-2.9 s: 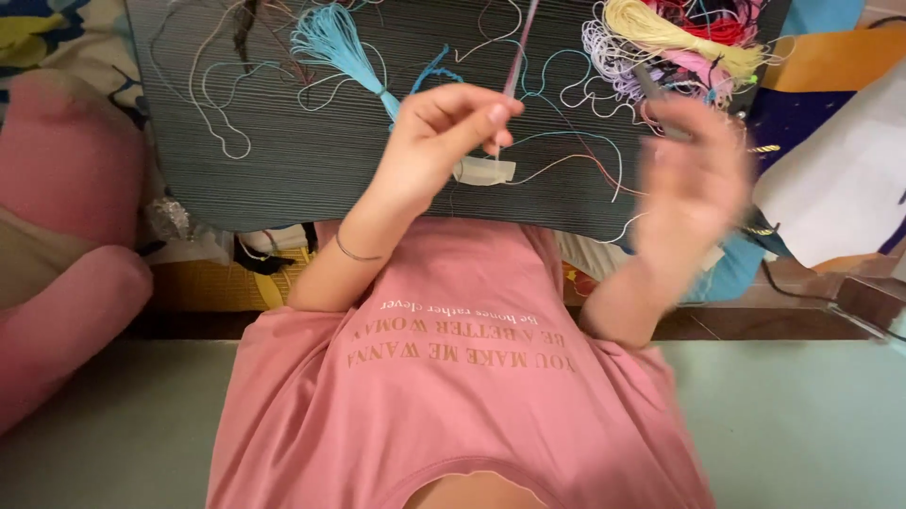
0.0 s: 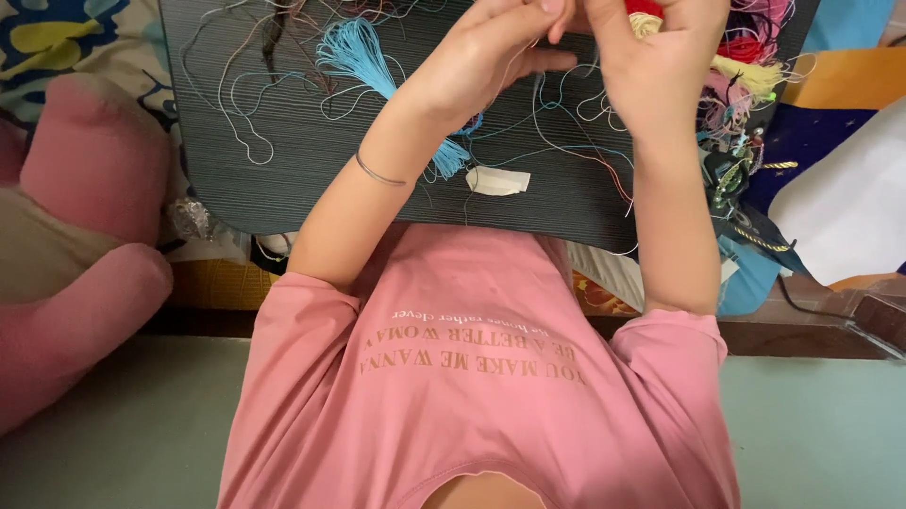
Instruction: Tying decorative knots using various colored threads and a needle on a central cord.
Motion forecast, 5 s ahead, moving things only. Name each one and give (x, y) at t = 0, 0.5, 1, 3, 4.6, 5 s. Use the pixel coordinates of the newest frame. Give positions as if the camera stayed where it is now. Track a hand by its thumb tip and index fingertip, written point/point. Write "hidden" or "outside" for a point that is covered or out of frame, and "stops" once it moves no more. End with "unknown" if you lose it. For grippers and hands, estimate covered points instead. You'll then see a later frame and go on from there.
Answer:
pink and blue central cord: hidden (578, 22) (560, 19) (542, 25) (547, 28) (564, 29)
white working thread: (545, 127) (588, 128) (577, 120) hidden (550, 134) (545, 131)
left hand: (562, 6)/(547, 41) (547, 42)/(535, 56) (534, 38)/(531, 53) (528, 64)/(547, 63) (525, 72)/(539, 79) (545, 98)/(543, 115)

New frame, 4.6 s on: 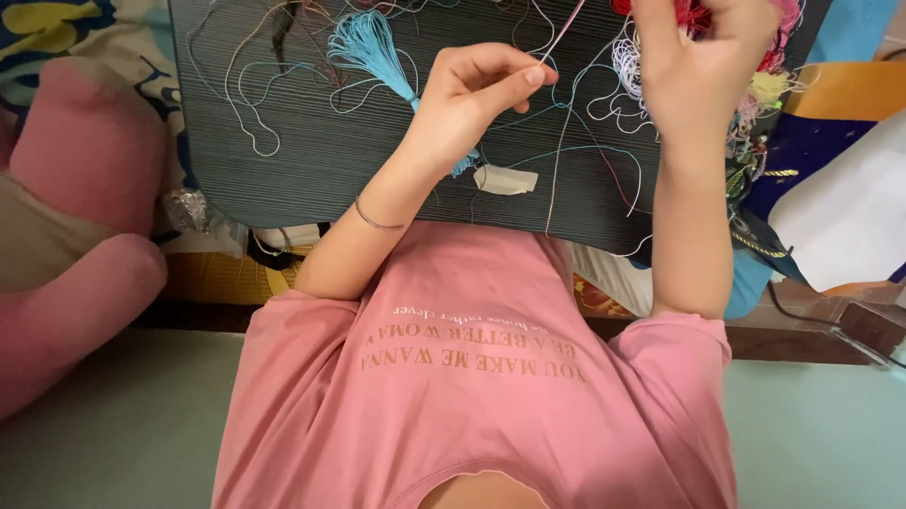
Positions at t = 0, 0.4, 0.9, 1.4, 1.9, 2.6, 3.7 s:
pink and blue central cord: (565, 28) (584, 30) (581, 18) (576, 15) (557, 19) (560, 2) (561, 1)
white working thread: (562, 134) (560, 132) (567, 67) (548, 48) (577, 22) (577, 26) (562, 144)
left hand: (541, 71)/(554, 80) (562, 98)/(558, 115) (547, 70)/(548, 75) (540, 62)/(542, 66) (536, 54)/(545, 76) (533, 60)/(541, 82) (528, 69)/(546, 71)
right hand: outside/(683, 43) (586, 54)/(582, 45) (574, 59)/(550, 41) (567, 53)/(571, 64) (628, 179)/(628, 180) (661, 22)/(641, 23) (658, 88)/(704, 164)

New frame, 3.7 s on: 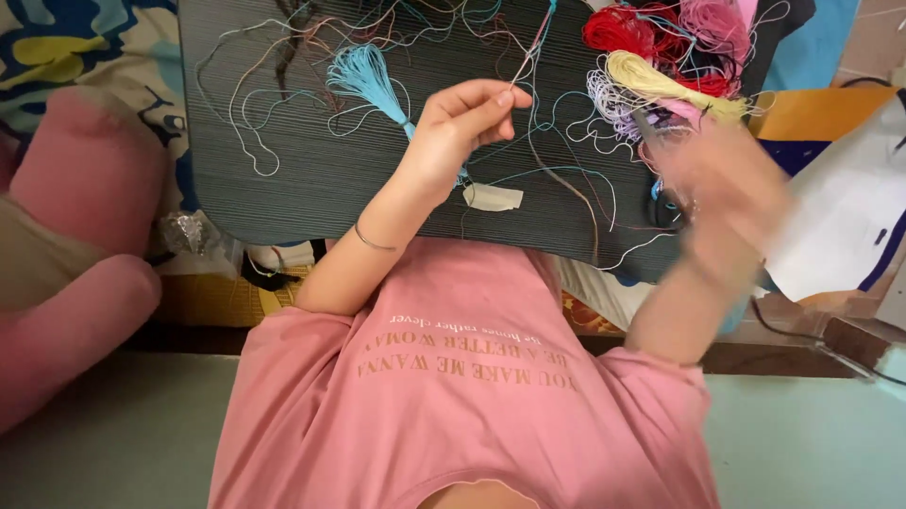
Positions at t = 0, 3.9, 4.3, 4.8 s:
pink and blue central cord: (538, 40) (567, 41) (586, 56) (564, 48)
white working thread: (545, 167) (542, 144) (580, 80) (505, 152)
left hand: (510, 97)/(527, 100) (541, 57)/(555, 49) (555, 89)/(552, 107) (529, 64)/(525, 85)
right hand: (630, 115)/(677, 184) (600, 27)/(591, 45) (607, 50)/(600, 67) (546, 83)/(535, 79)

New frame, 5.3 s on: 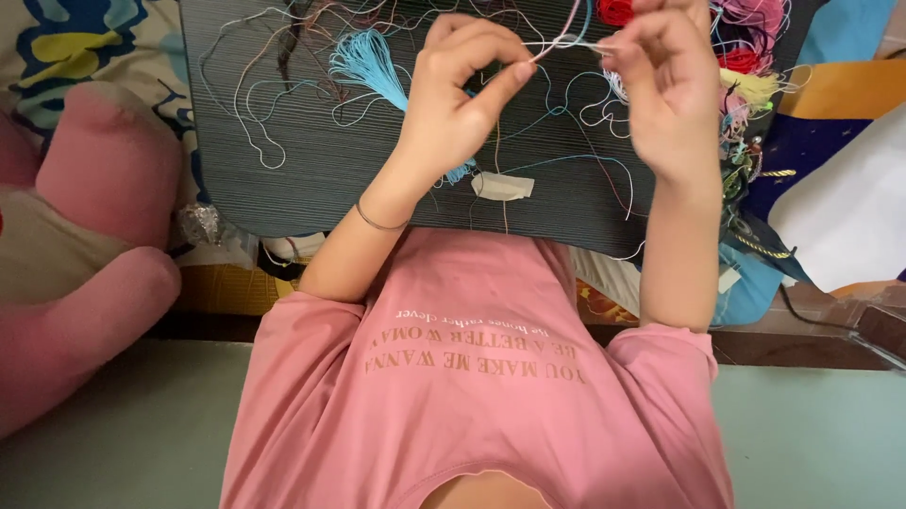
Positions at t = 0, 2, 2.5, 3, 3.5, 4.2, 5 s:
pink and blue central cord: (566, 25) (548, 39) (542, 39) (538, 35) (570, 46) (562, 36) (533, 26)
white working thread: (566, 45) hidden hidden (592, 147) (586, 83) (542, 108) (540, 152)
left hand: (531, 65)/(529, 73) (521, 88)/(529, 94) (509, 81)/(507, 88) (502, 75)/(504, 84) (537, 126)/(534, 132) (515, 99)/(516, 113) (500, 90)/(493, 93)

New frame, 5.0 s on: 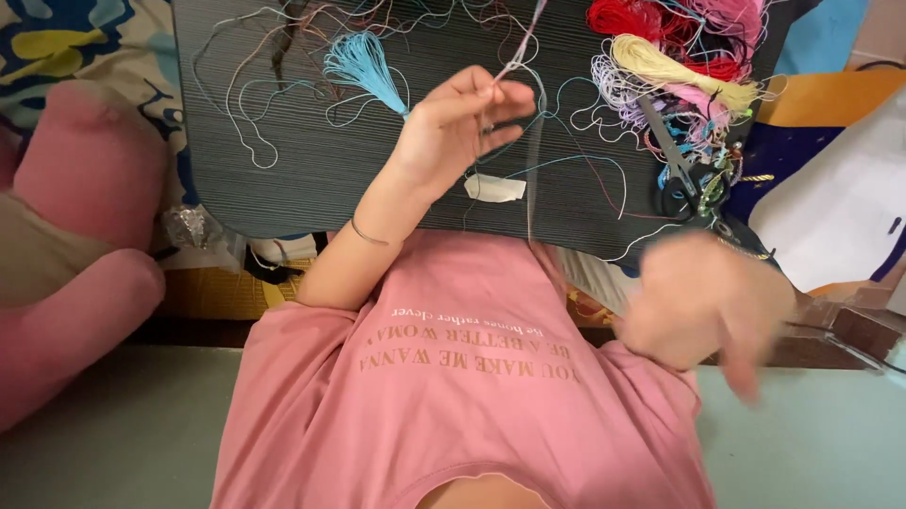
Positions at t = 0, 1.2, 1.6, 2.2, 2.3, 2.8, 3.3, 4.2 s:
pink and blue central cord: (528, 34) (531, 56) (531, 55) (532, 59) (538, 71) (541, 75) (534, 11) hidden
white working thread: (535, 156) (554, 104) (554, 129) (554, 166) (554, 173) (547, 108) (504, 129) (492, 126)
left hand: (496, 95)/(490, 98) (497, 114)/(497, 124) (493, 107)/(492, 118) (506, 128)/(504, 140) (508, 146)/(509, 157) (500, 163)/(500, 158) outside outside/(528, 28)
right hand: (751, 381)/(657, 314) outside/(633, 13) unknown

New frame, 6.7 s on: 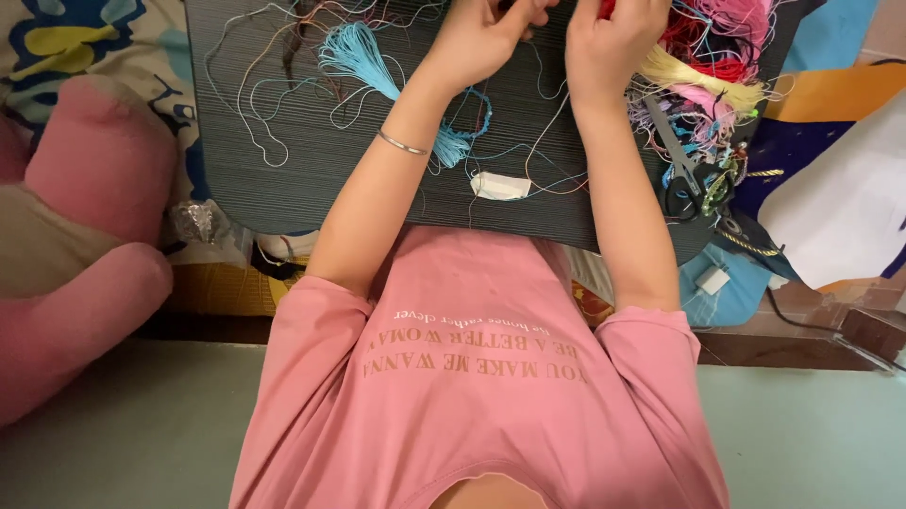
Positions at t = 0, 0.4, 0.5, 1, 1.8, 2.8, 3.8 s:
pink and blue central cord: hidden (557, 2) (568, 4) (566, 42) (568, 38) (512, 31) (548, 29)
white working thread: hidden (549, 133) (552, 141) (580, 78) (553, 74) (526, 140) (553, 119)
left hand: outside/(552, 2) (547, 25)/(541, 35) (558, 41)/(550, 52) (539, 85)/(523, 116) (515, 88)/(532, 92) (494, 65)/(494, 78) (539, 63)/(538, 40)

